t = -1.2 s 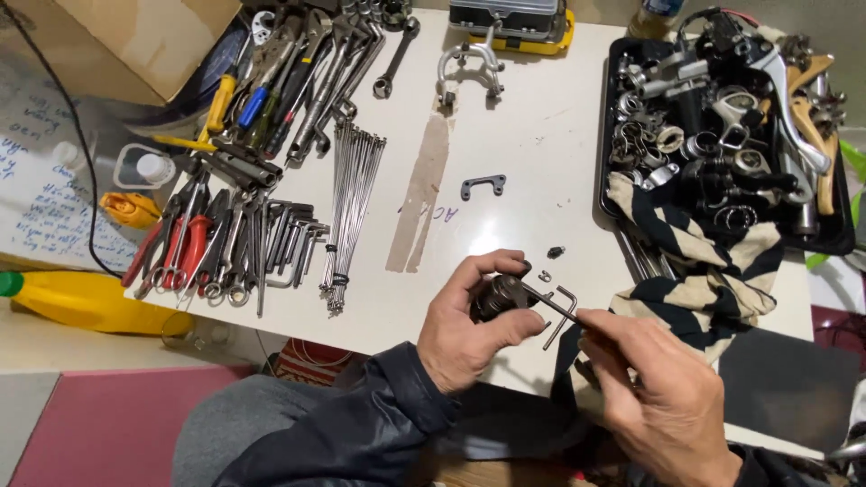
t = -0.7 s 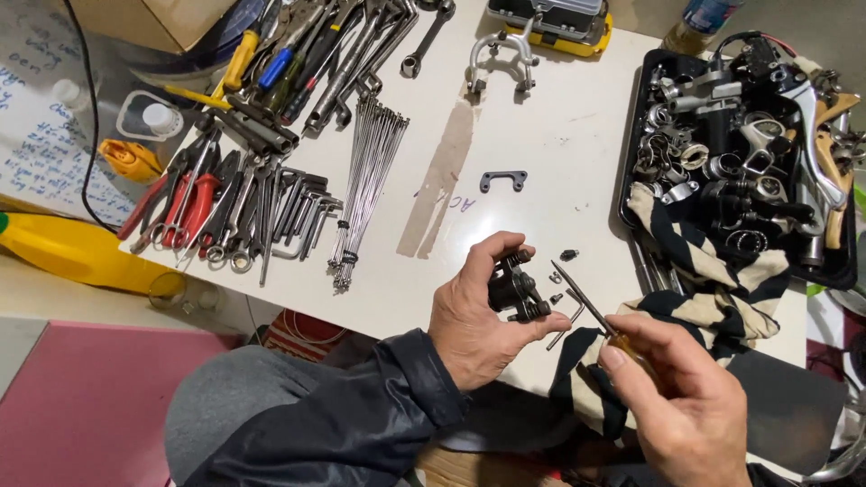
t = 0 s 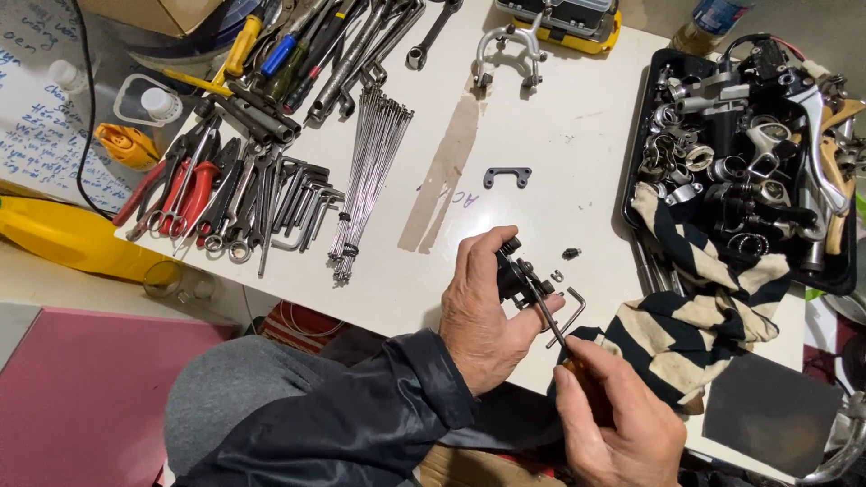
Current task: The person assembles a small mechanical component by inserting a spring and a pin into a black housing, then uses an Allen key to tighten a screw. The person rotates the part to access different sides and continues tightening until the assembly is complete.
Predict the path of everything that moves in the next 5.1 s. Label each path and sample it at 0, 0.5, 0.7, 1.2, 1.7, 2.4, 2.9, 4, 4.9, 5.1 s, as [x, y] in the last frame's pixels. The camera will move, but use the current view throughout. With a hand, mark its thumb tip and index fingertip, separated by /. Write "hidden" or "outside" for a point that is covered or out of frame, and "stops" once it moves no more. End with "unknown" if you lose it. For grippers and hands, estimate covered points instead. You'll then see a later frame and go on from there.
black brake caliper housing: [517, 276] [517, 277] [514, 278] [513, 277] [517, 276] [509, 272] [511, 273] [495, 278] [510, 289] [508, 292]
screwdriver with amber handle: [564, 346] [552, 346] [551, 345] [543, 340] [538, 341] [509, 335] [523, 338] [649, 276] [626, 292] [626, 292]
silver Allen key: [571, 319] [571, 319] [571, 319] [571, 319] [571, 319] [571, 319] [571, 319] [571, 319] [586, 346] [581, 347]
left hand: [552, 302]/[512, 230] [550, 301]/[512, 230] [551, 304]/[508, 234] [550, 301]/[506, 235] [554, 299]/[511, 232] [548, 294]/[503, 228] [538, 293]/[504, 229] [541, 297]/[496, 237] [544, 305]/[517, 257] [544, 308]/[517, 263]
right hand: [562, 381]/[575, 345] [562, 376]/[562, 350] [564, 379]/[564, 350] [560, 377]/[561, 342] [559, 379]/[561, 347] [560, 361]/[558, 337] [557, 374]/[566, 342] [653, 306]/[654, 285] [609, 319]/[609, 310] [613, 320]/[609, 309]

